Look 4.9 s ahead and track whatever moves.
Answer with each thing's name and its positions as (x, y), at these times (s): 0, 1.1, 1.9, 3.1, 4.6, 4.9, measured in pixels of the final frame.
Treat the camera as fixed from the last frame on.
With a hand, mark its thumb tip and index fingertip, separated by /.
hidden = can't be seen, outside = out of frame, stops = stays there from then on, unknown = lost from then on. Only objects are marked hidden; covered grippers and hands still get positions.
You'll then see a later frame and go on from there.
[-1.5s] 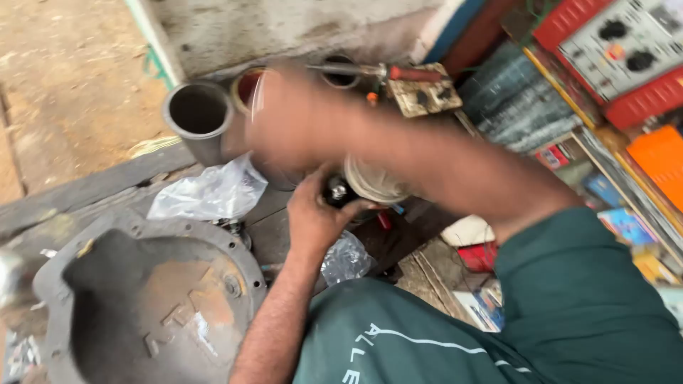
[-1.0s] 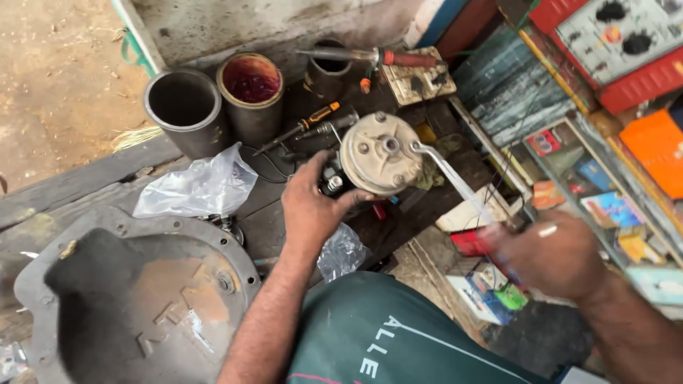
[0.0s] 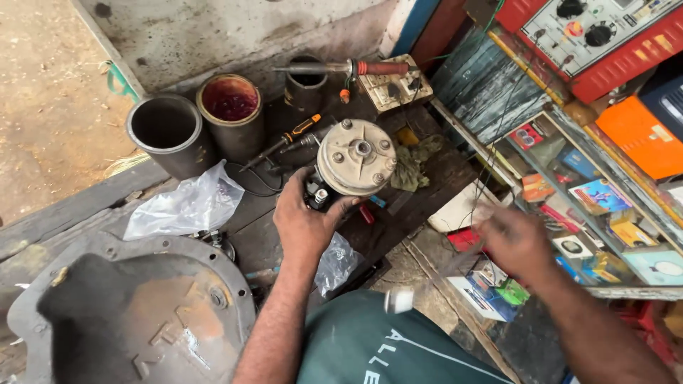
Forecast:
silver ring spanner: (448, 263) (417, 93) (467, 143) (398, 86) (458, 125) (396, 126)
starter motor with round metal end cap: (351, 163) (360, 170) (369, 170) (357, 164) (353, 165) (349, 169)
left hand: (353, 201)/(308, 170) (384, 203)/(389, 149) (393, 198)/(395, 149) (392, 183)/(378, 133) (391, 189)/(384, 122) (365, 204)/(312, 167)
right hand: (471, 228)/(468, 208) (404, 48)/(405, 24) (482, 144)/(492, 135) (389, 86)/(398, 74) (398, 137)/(421, 132) (376, 144)/(400, 138)

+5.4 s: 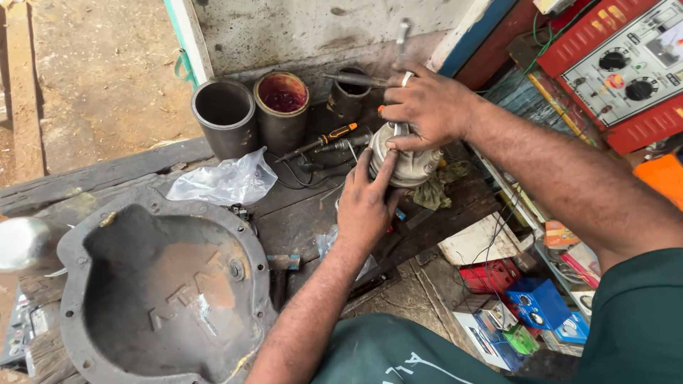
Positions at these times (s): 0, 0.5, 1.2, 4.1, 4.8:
silver ring spanner: (401, 85) (402, 87) (435, 110) hidden (464, 133)
starter motor with round metal end cap: (401, 159) (399, 155) (405, 161) (416, 153) (418, 160)
left hand: (400, 196)/(394, 149) (407, 190)/(392, 144) (406, 197)/(375, 141) (412, 191)/(388, 134) (439, 185)/(438, 170)
right hand: (391, 148)/(397, 118) (407, 131)/(405, 91) (420, 138)/(431, 118) unknown

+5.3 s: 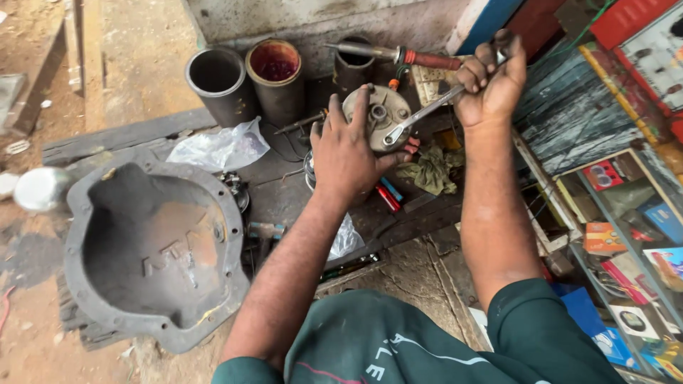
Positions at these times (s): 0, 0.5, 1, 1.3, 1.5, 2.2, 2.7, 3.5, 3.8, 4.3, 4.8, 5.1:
silver ring spanner: (443, 99) (446, 100) (465, 175) (448, 197) (456, 199) (415, 224) (373, 226) (359, 159) (366, 162) (362, 149) (333, 129) (310, 116)
starter motor with round metal end cap: (370, 128) (376, 127) (379, 129) (379, 133) (383, 131) (378, 143) (377, 138) (372, 141) (369, 143) (377, 137) (386, 131) (387, 133)
left hand: (405, 162)/(362, 83) (390, 164)/(362, 79) (389, 168)/(367, 79) (385, 172)/(367, 78) (367, 166)/(318, 95) (360, 172)/(321, 134) (362, 171)/(321, 134) (363, 154)/(379, 87) (368, 160)/(380, 95) (349, 160)/(345, 115) (351, 151)/(350, 133) (351, 154)/(345, 130)
right hand: (518, 38)/(499, 41) (528, 43)/(508, 59) (557, 207)/(522, 213) (505, 252)/(492, 230) (490, 265)/(495, 210) (405, 309)/(402, 288) (326, 288)/(333, 281) (310, 205)/(321, 201) (322, 221)/(330, 211) (304, 214)/(322, 197) (272, 167)/(296, 166) (243, 127)/(276, 134)

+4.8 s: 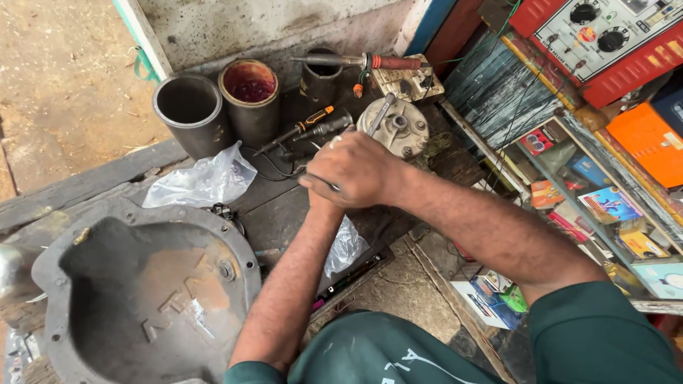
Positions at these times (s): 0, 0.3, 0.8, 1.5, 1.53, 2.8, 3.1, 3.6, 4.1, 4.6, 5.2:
silver ring spanner: (361, 139) (333, 129) (333, 77) (379, 183) (381, 183) (355, 165) (341, 154) (323, 136) (415, 175) (418, 164) (427, 166)
starter motor with round metal end cap: (388, 133) (390, 135) (388, 124) (390, 142) (390, 141) (391, 136) (390, 138) (394, 145) (400, 130) (400, 134) (403, 137)
left hand: (358, 157)/(353, 140) (357, 160)/(348, 138) (380, 172)/(353, 146) (374, 173)/(377, 122) (375, 173)/(377, 121) (360, 153)/(358, 126) (364, 156)/(358, 137) (367, 163)/(353, 133) (400, 152)/(422, 104) (404, 157)/(424, 110) (411, 156)/(428, 112)
right hand: (304, 185)/(326, 180) (265, 150)/(297, 152) (249, 76)/(288, 91) (348, 273)/(366, 248) (353, 272)/(368, 248) (309, 221)/(320, 207) (280, 201)/(300, 191) (235, 133)/(264, 143) (375, 251)/(391, 225) (384, 225)/(396, 208) (394, 224)/(400, 209)

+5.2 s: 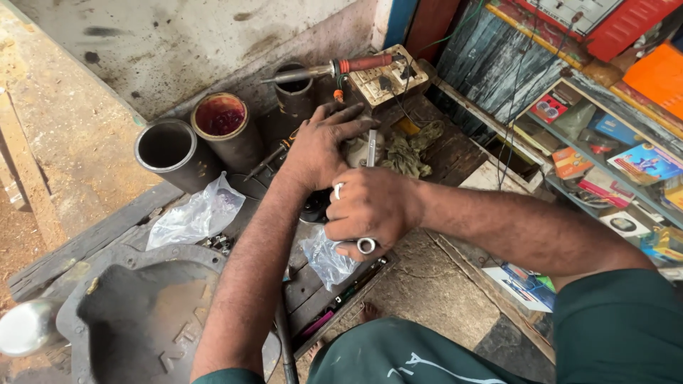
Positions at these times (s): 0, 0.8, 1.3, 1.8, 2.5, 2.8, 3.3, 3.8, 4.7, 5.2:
silver ring spanner: (369, 181) (367, 185) (338, 171) (310, 145) (314, 164) (336, 170) (324, 174) (313, 167) (275, 152) (270, 194)
left hand: (367, 167)/(376, 119) (333, 187)/(311, 153) (328, 184)/(317, 164) (326, 186)/(322, 175) (331, 188)/(320, 171) (321, 196)/(306, 164) (319, 190)/(303, 162) (330, 192)/(318, 183) (331, 189)/(321, 179) (327, 183)/(314, 158)
right hand: (342, 247)/(348, 230) (342, 254)/(345, 236) (284, 220)/(293, 207) (241, 168)/(257, 159) (289, 225)/(297, 210) (328, 234)/(330, 222) (310, 241)/(316, 227) (283, 227)/(289, 213) (209, 176)/(231, 173) (223, 272)/(249, 249)

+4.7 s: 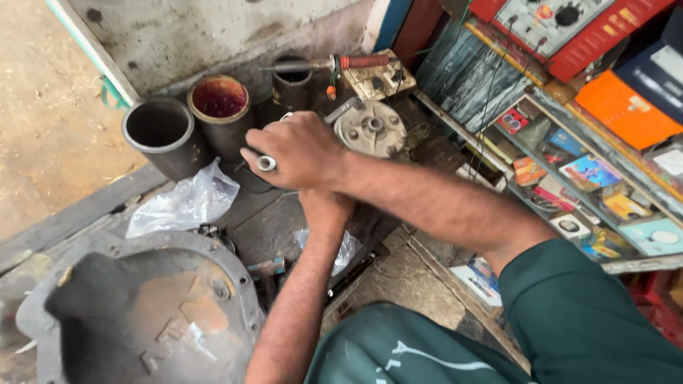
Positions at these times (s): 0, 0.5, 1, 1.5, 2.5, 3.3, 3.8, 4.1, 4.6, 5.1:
silver ring spanner: (315, 128) (323, 165) (398, 221) (424, 209) (400, 205) (368, 194) (358, 188) (355, 187) (332, 184) (329, 142)
starter motor with round metal end cap: (368, 133) (367, 134) (370, 142) (369, 139) (370, 135) (363, 129) (361, 127) (363, 131) (352, 140) (364, 130)
left hand: (347, 174)/(336, 164) (347, 167)/(334, 143) (365, 177)/(333, 138) (360, 175)/(329, 132) (369, 165)/(327, 130) (369, 162)/(320, 128) (370, 161)/(320, 129) (371, 163)/(322, 133) (326, 166)/(317, 141) (335, 174)/(324, 168)
right hand: (247, 146)/(266, 145) (271, 242)/(296, 219) (373, 303)/(393, 278) (435, 280)/(432, 268) (385, 271)/(374, 257) (335, 245)/(332, 230) (314, 229)/(311, 215) (303, 226)/(307, 212) (274, 209)/(286, 201) (286, 190)/(300, 173)

